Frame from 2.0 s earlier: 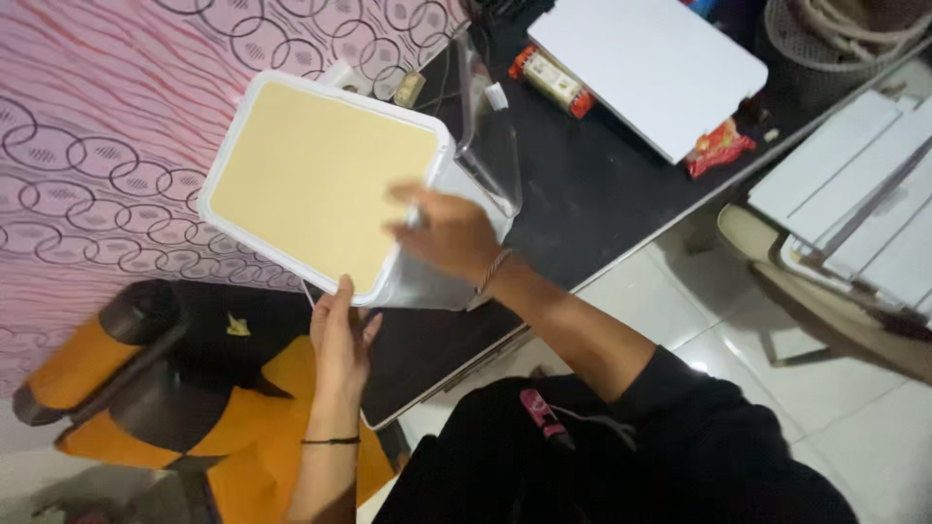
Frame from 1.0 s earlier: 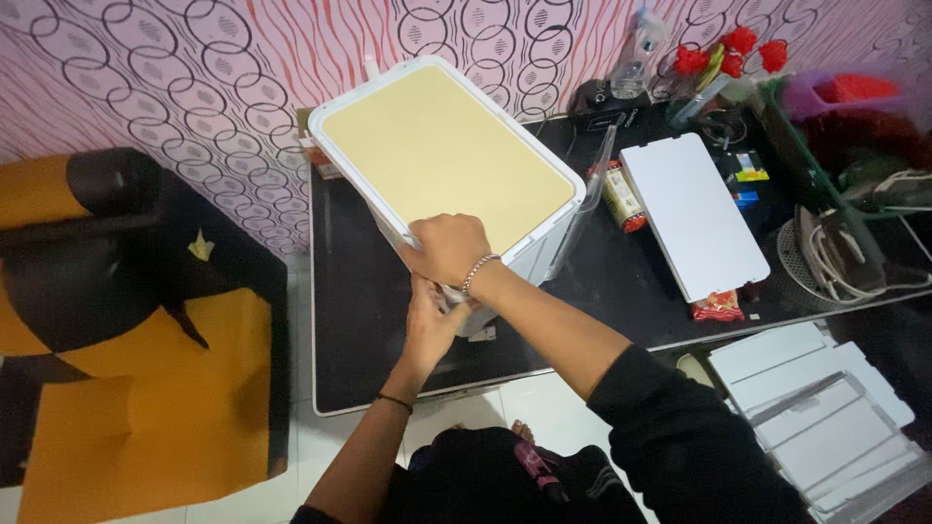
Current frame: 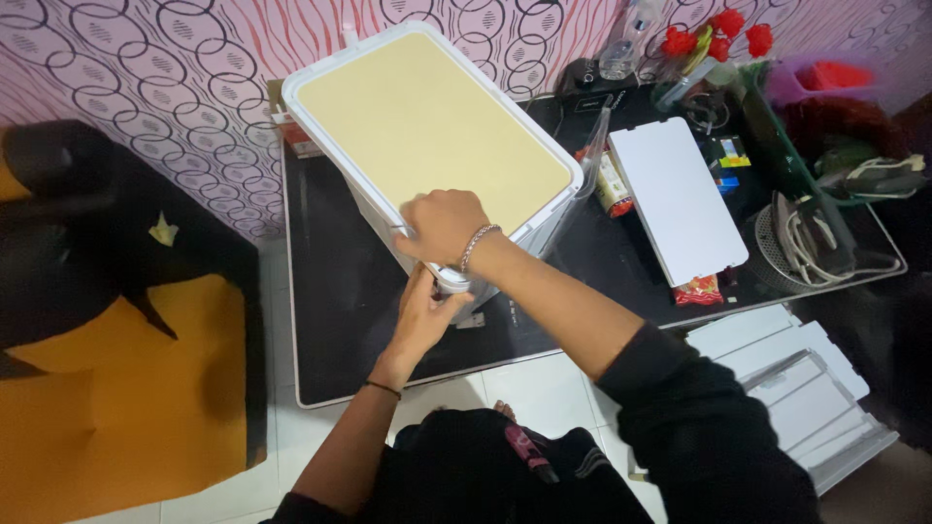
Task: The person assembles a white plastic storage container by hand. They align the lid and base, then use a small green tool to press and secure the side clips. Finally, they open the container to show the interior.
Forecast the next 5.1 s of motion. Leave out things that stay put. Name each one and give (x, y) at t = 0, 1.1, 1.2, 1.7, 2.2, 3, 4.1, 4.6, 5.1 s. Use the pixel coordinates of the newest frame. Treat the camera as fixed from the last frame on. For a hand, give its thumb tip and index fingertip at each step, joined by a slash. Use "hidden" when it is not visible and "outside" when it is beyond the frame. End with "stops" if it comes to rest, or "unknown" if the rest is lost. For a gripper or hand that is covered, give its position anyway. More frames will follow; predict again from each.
yellow lid with white rim: (431, 141) (431, 149) (431, 147) (406, 132) (424, 138) (415, 136) (409, 142) stops
white plastic container body: (507, 258) (503, 266) (509, 266) (493, 259) (497, 250) (489, 247) (496, 251) (493, 255) (491, 261)
small green tool with metal tip: (400, 230) (418, 244) (442, 239) (543, 219) (547, 204) (527, 200) (523, 202) (530, 209) (528, 215)
left hand: (470, 297)/(451, 258) (473, 300)/(453, 272) (472, 301)/(452, 271) (446, 281)/(432, 257) (443, 271)/(429, 249) (447, 268)/(433, 256) (458, 277)/(442, 262) (451, 278)/(429, 252) (448, 283)/(428, 259)
right hand: (396, 245)/(421, 233) (416, 268)/(431, 245) (413, 259)/(441, 239) (549, 228)/(543, 224) (552, 211)/(546, 208) (536, 200)/(523, 195) (533, 207)/(522, 209) (539, 211)/(534, 209) (534, 219)/(527, 219)

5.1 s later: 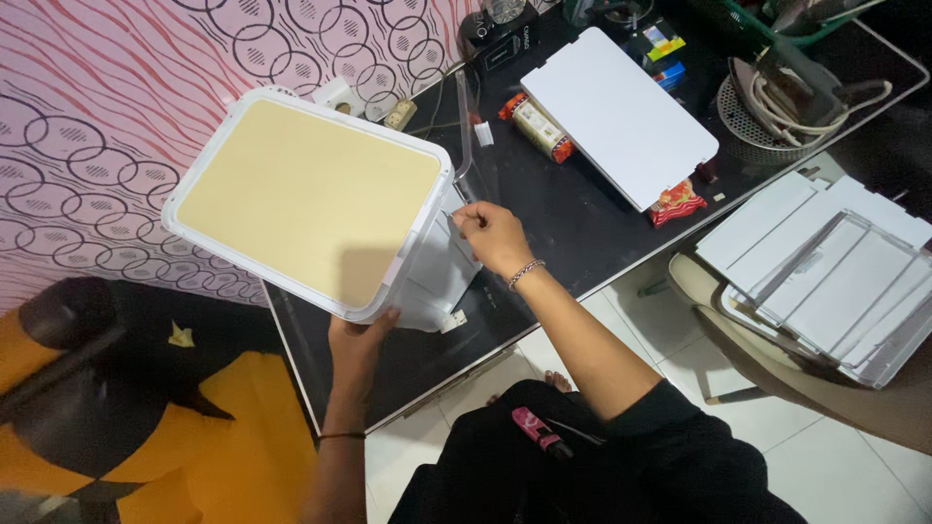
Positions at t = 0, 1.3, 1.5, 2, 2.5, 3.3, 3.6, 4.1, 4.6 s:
yellow lid with white rim: (307, 202) (306, 198) (307, 197) (320, 197) (343, 185) (334, 182) (330, 180) (328, 189) (336, 186)
white plastic container body: (434, 274) (426, 265) (434, 270) (432, 271) (453, 269) (431, 270) (434, 268) (423, 274) (430, 268)
small green tool with metal tip: (453, 217) (449, 212) (441, 209) (444, 213) (441, 214) (429, 212) (432, 211) (437, 218) (446, 222)
left hand: (393, 311)/(373, 293) (377, 318)/(354, 272) (370, 319)/(352, 271) (323, 293)/(323, 276) (430, 250)/(399, 199) (429, 221)/(422, 178) (432, 222)/(421, 179) (428, 227)/(424, 169) (369, 326)/(395, 224)
right hand: (458, 219)/(456, 220) (454, 215)/(447, 219) (447, 214)/(443, 221) (449, 216)/(444, 225) (445, 219)/(441, 222) (437, 216)/(435, 209) (440, 212)/(443, 207) (434, 215)/(431, 217) (442, 226)/(437, 219)

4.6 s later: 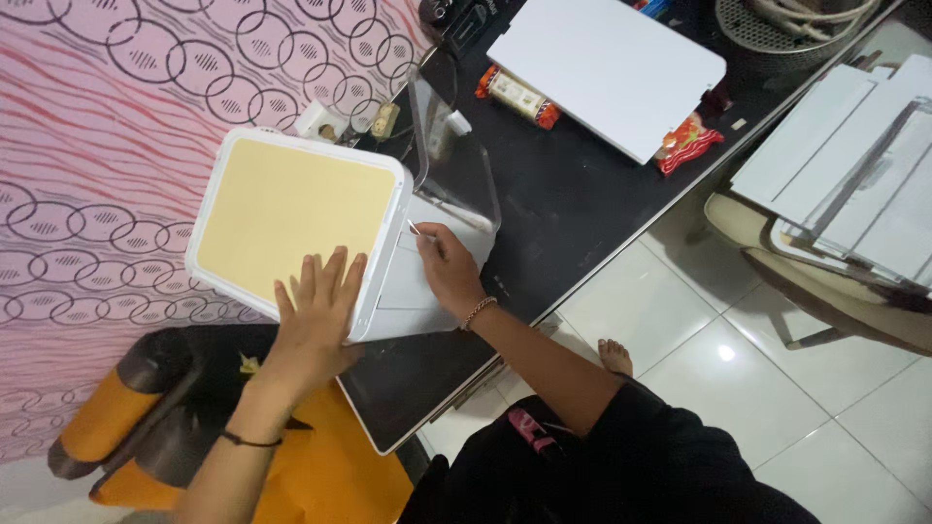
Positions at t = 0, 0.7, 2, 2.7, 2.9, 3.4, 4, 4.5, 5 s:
yellow lid with white rim: (299, 230) (299, 224) (295, 229) (297, 229) (299, 230) (294, 232) (289, 232) (286, 237) (280, 240)
white plastic container body: (408, 287) (433, 254) (413, 285) (407, 285) (402, 290) (411, 288) (411, 292) (408, 298) (400, 302)
small green tool with metal tip: (424, 236) (409, 273) (426, 236) (423, 228) (415, 222) (415, 219) (433, 231) (431, 235) (401, 234)
left hand: (361, 353)/(362, 253) (352, 343)/(366, 258) (347, 341)/(365, 258) (349, 346)/(367, 262) (350, 347)/(366, 267) (351, 344)/(366, 267) (355, 279)/(348, 247) (405, 138)/(395, 173) (398, 133)/(398, 180)
right hand: (419, 241)/(417, 234) (382, 297)/(408, 234) (422, 234)/(418, 233) (425, 229)/(423, 230) (419, 233)/(417, 228) (425, 225)/(414, 225) (426, 228)/(425, 225) (418, 227)/(417, 231) (403, 243)/(408, 241)

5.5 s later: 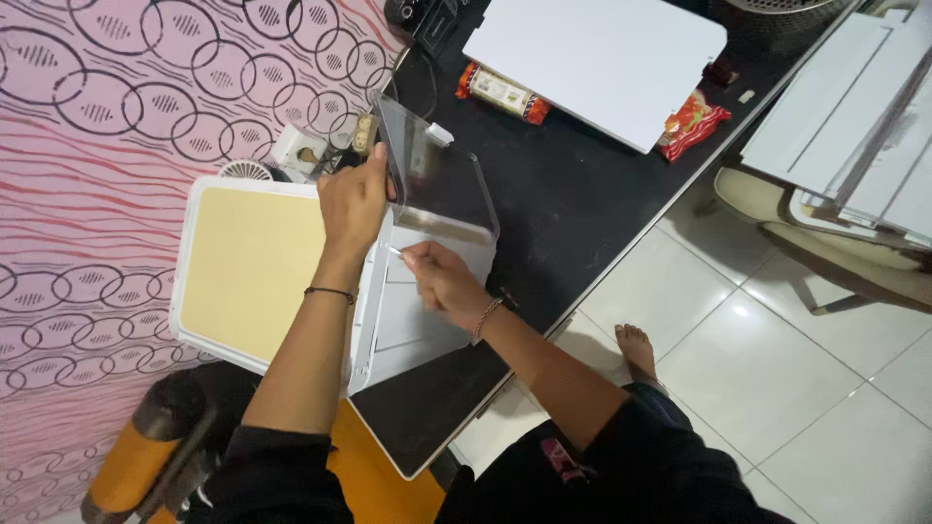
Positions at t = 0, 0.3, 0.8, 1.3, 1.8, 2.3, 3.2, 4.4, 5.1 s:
small green tool with metal tip: (399, 253) (418, 261) (417, 252) (409, 262) (409, 251) (412, 257) (437, 253) (413, 269) (429, 250)
left hand: (380, 151)/(388, 199) (382, 154)/(389, 195) (381, 151)/(389, 189) (386, 158)/(389, 190) (385, 155)/(391, 176) (382, 157)/(384, 190) (383, 158)/(388, 189) (385, 159)/(394, 172) (391, 162)/(393, 199)
right hand: (410, 256)/(405, 265) (408, 262)/(411, 265) (411, 253)/(414, 249) (406, 263)/(408, 266) (410, 256)/(421, 258) (421, 259)/(429, 259) (429, 258)/(433, 257) (414, 284)/(425, 278) (426, 259)/(432, 254)

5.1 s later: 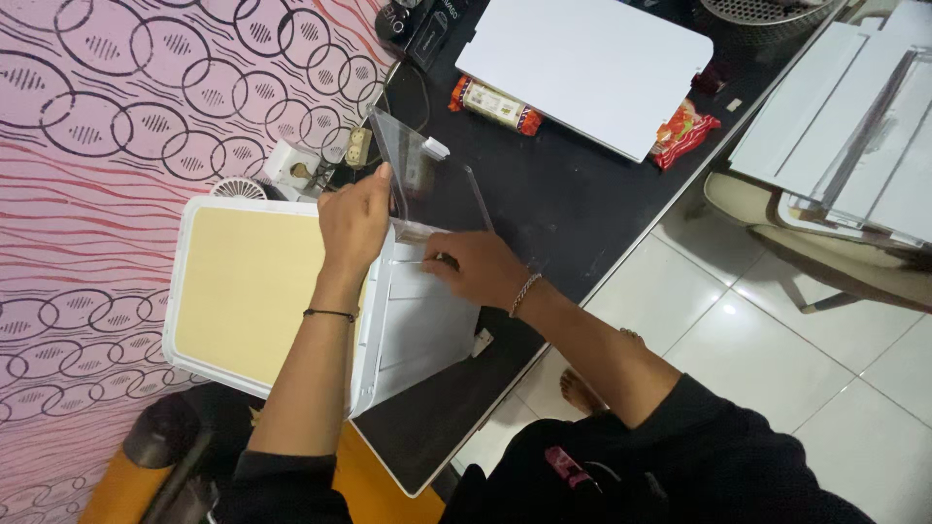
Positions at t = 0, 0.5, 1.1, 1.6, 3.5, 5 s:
white plastic container body: (411, 323) (414, 330) (378, 330) (382, 361) hidden hidden
clear plastic door panel: (431, 180) (431, 180) (431, 190) (459, 193) (922, 124) (870, 144)
small green tool with metal tip: (427, 259) (414, 259) (420, 196) (424, 152) hidden hidden
left hand: (386, 172)/(388, 208) (393, 173)/(387, 213) (404, 181)/(394, 204) (423, 196)/(415, 205) unknown
right hand: (424, 268)/(429, 262) (410, 267)/(421, 263) (475, 209)/(480, 210) (439, 160)/(464, 152) (931, 191)/(903, 207) outside

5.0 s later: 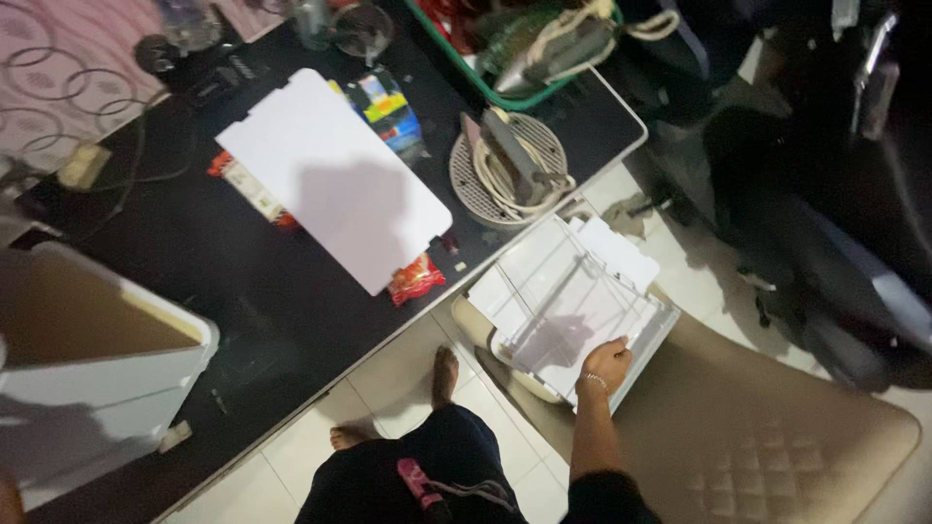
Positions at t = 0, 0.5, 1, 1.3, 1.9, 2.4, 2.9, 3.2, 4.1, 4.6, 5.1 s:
yellow lid with white rim: hidden outside outside outside outside outside (51, 89) (166, 172) (119, 210) (92, 190) (91, 147)
small green tool with metal tip: hidden (347, 305) (336, 309) (341, 307) (331, 324) stops
right hand: (618, 339)/(608, 346) (361, 313)/(358, 300) (347, 317)/(351, 304) (341, 305)/(353, 293) (24, 240)/(44, 225) outside (284, 203)/(282, 159) (333, 236)/(332, 206) (246, 210)/(233, 188) (197, 170)/(188, 160) (160, 100)/(155, 73)

